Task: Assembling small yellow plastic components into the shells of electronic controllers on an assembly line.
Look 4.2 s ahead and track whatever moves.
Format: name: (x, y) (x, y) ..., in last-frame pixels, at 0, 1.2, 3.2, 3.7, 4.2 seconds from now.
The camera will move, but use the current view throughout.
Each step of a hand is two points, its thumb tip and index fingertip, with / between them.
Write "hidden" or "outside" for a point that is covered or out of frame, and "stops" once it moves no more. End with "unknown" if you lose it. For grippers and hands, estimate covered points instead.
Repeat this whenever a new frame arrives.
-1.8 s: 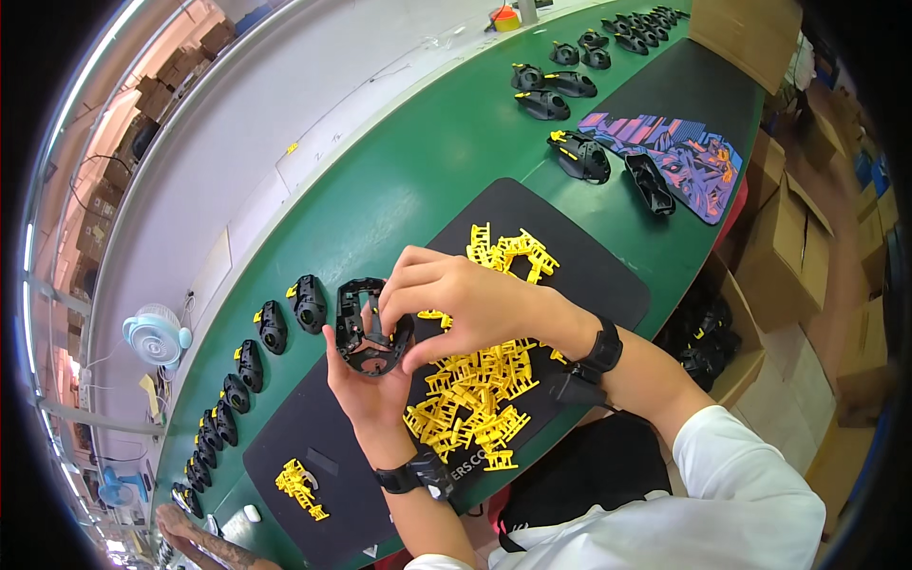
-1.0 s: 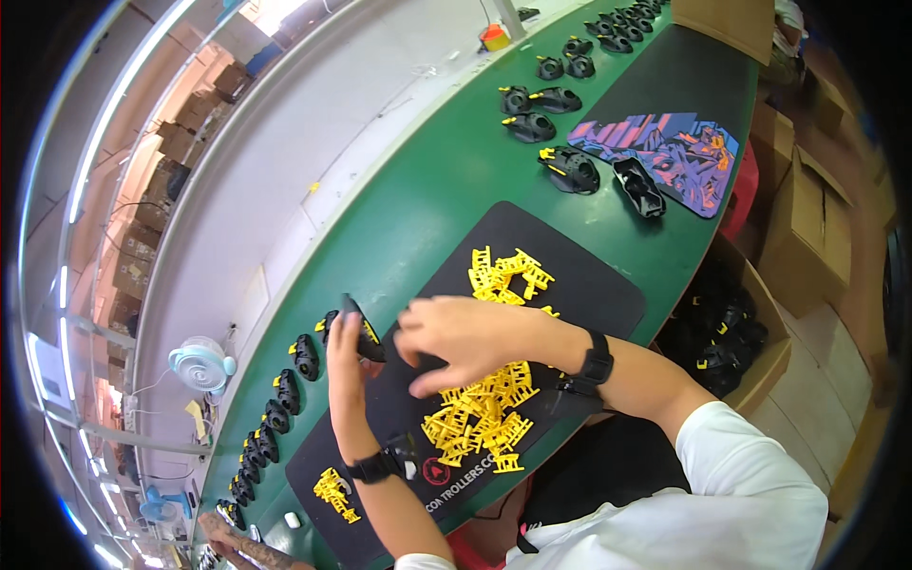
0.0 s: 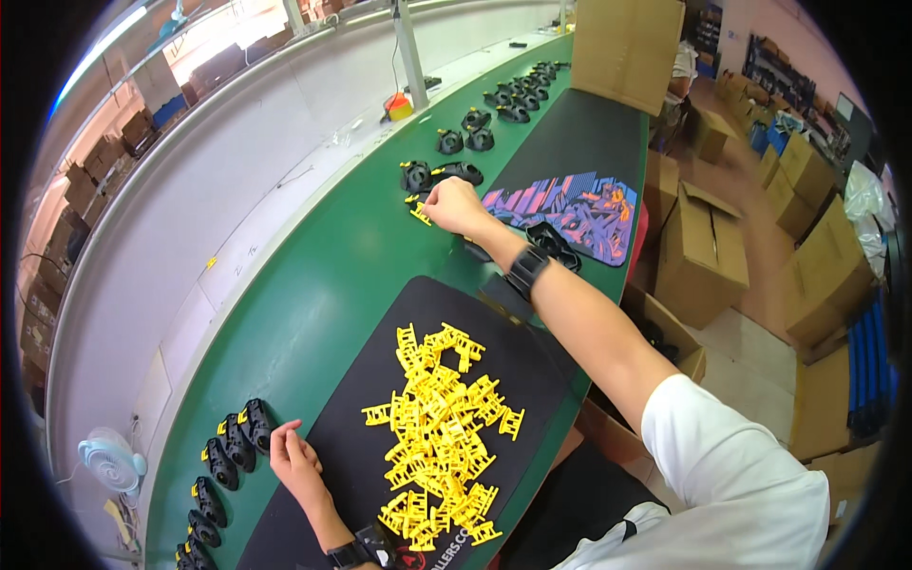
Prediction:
black controller shell: hidden (299, 435) (303, 434) (304, 452) (273, 414)
yellow plastic clip: (420, 211) (329, 357) (318, 415) hidden hidden
left hand: (287, 429)/(297, 424) (278, 427)/(277, 406) (270, 429)/(286, 391) (274, 428)/(301, 417) (265, 404)/(242, 397)
right hand: (426, 209)/(428, 208) (332, 351)/(321, 350) (316, 437)/(316, 420) (345, 485)/(330, 460) (382, 342)/(354, 325)

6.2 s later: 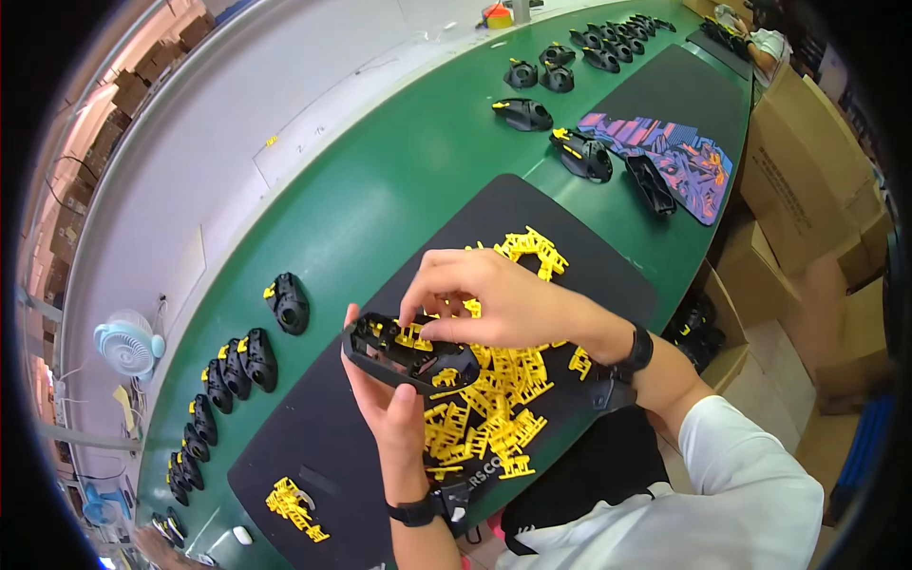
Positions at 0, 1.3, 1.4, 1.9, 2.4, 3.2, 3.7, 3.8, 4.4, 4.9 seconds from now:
black controller shell: (408, 356) (341, 339) (328, 306) (315, 310) (303, 313) stops
black controller shell: (523, 114) (523, 114) (523, 114) (523, 114) (515, 117) (417, 338) (409, 348) (420, 358) (394, 378) (365, 376)
yellow plastic clip: hidden hidden hidden (504, 166) (517, 152) (409, 319) (410, 329) (426, 340) (397, 352) hidden
left hand: (411, 378)/(353, 311) (311, 335)/(305, 306) (329, 304)/(283, 273) (416, 166)/(395, 152) (491, 115)/(466, 110) (465, 366)/(348, 300) (400, 370)/(333, 316) (386, 372)/(352, 315) (328, 372)/(368, 312) (312, 362)/(363, 318)
right hand: (432, 331)/(419, 320) (437, 395)/(420, 361) (441, 396)/(437, 375) (518, 149)/(497, 140) (526, 150)/(514, 129) (421, 319)/(414, 302) (421, 316)/(405, 305) (428, 338)/(418, 330) (446, 418)/(422, 378) (430, 414)/(404, 390)

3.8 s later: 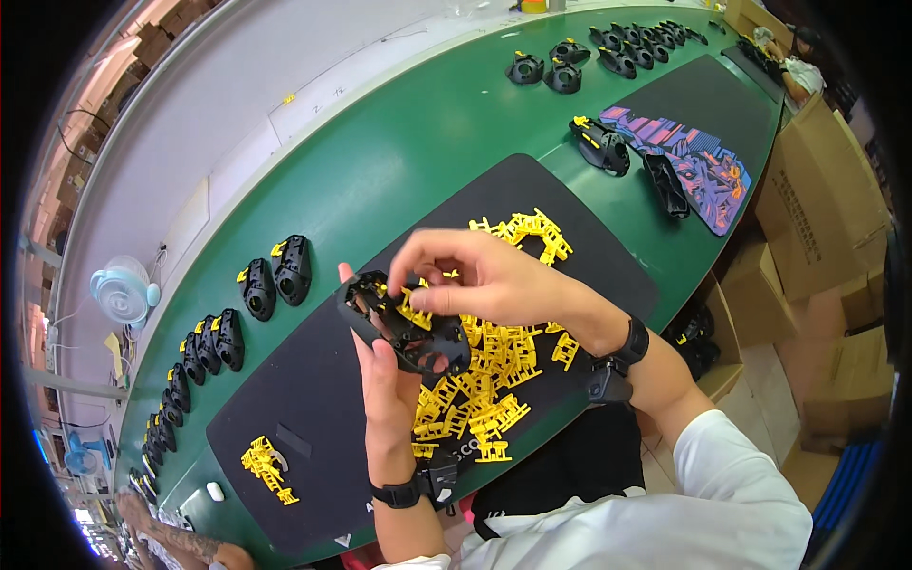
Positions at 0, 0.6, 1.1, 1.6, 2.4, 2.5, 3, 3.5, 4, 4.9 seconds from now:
black controller shell: (403, 325) (376, 343) (347, 339) (318, 247) (281, 283) stops
black controller shell: (524, 68) (524, 68) (524, 68) (524, 68) (477, 65) (473, 49) (397, 262) (406, 291) (403, 300) (351, 378)
yellow plastic clip: (413, 308) (382, 317) hidden hidden hidden hidden hidden hidden hidden hidden
yellow plastic clip: hidden hidden hidden hidden (545, 120) (553, 119) (403, 243) (405, 274) (407, 285) hidden
left hand: (367, 337)/(342, 276) (310, 331)/(358, 274) (296, 320)/(353, 280) (337, 244)/(300, 233) (481, 67)/(445, 49) (468, 48)/(449, 38) (411, 294)/(324, 213) (449, 321)/(340, 249) (449, 333)/(340, 258) (273, 362)/(333, 318)
right hand: (416, 307)/(407, 297) (425, 391)/(405, 348) (409, 386)/(385, 358) (411, 390)/(404, 387) (557, 125)/(554, 104) (559, 122)/(558, 106) (421, 241)/(423, 226) (417, 267)/(416, 254) (416, 279)/(417, 267) (420, 422)/(393, 403)

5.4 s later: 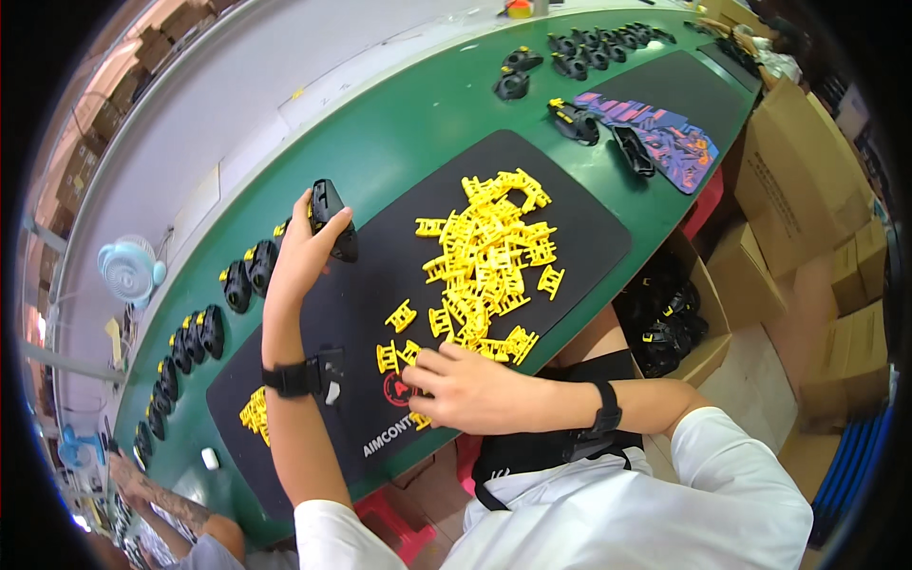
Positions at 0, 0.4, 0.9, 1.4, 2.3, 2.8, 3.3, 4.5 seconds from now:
black controller shell: (332, 219) (323, 217) (314, 214) stops
black controller shell: (512, 84) (512, 84) (488, 91) (473, 301) (448, 402) (437, 432) (302, 346) (317, 211)
black controller shell: (522, 60) (522, 60) (522, 60) (522, 60) (522, 60) (522, 60) (522, 60) (487, 69)
yellow plastic clip: hidden (490, 314) (594, 283) (556, 296) (455, 392) (454, 428) hidden hidden
left hand: (349, 211)/(310, 196) (363, 182)/(333, 166) (505, 93)/(469, 73) (498, 351)/(409, 235) (436, 434)/(425, 352) (390, 426)/(449, 391) (274, 352)/(284, 307) (486, 80)/(460, 48)
right hand: (436, 416)/(427, 402) (512, 321)/(486, 300) (599, 285)/(592, 265) (572, 293)/(571, 269) (464, 405)/(462, 381) (477, 474)/(459, 447) (382, 372)/(357, 340) (601, 251)/(598, 237)

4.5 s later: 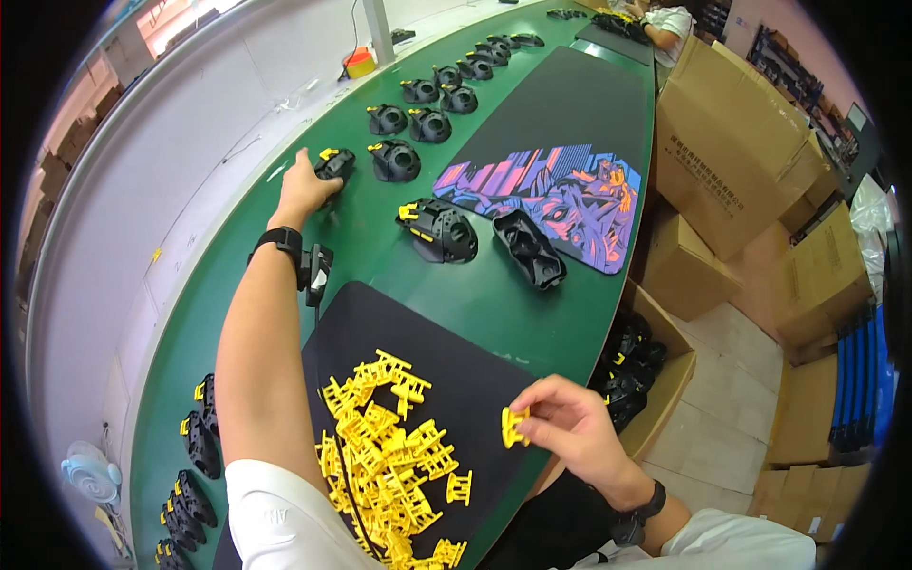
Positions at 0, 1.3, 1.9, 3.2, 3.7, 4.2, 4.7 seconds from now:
black controller shell: (333, 170) outside outside outside outside outside outside
yellow plastic clip: (514, 426) outside outside outside outside outside hidden
left hand: (337, 181)/(300, 148) outside outside/(364, 569) outside outside outside/(404, 543) outside
right hand: (522, 427)/(514, 408) outside outside outside outside outside outside

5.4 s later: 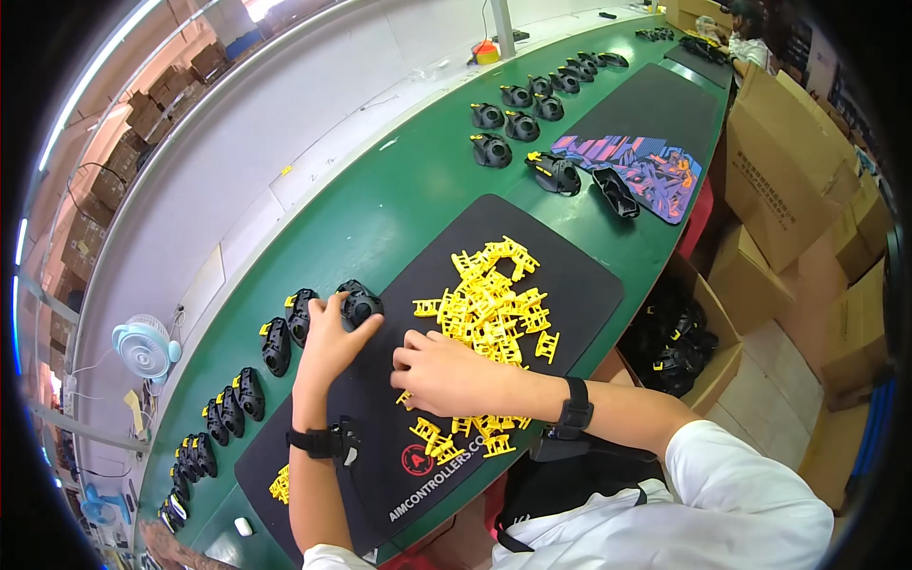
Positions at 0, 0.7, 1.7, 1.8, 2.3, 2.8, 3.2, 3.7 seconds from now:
black controller shell: (358, 305) hidden (312, 311) stops
black controller shell: (490, 150) (490, 150) (502, 428) (499, 430) (493, 442) (482, 442) (497, 447) (495, 491)
yellow plastic clip: hidden (547, 301) (536, 398) (533, 405) (510, 423) (497, 428) (506, 436) (501, 468)
left hand: (367, 318)/(342, 295) (487, 146)/(448, 141) (551, 464)/(444, 376) (546, 467)/(443, 385) (531, 474)/(433, 405) (475, 462)/(446, 401) (484, 458)/(471, 395) (453, 478)/(503, 439)
right hand: (412, 398)/(406, 386) (556, 300)/(543, 293) (548, 395)/(553, 380) (543, 403)/(546, 389) (531, 423)/(523, 409) (519, 428)/(516, 411) (520, 443)/(516, 434) (527, 525)/(512, 497)

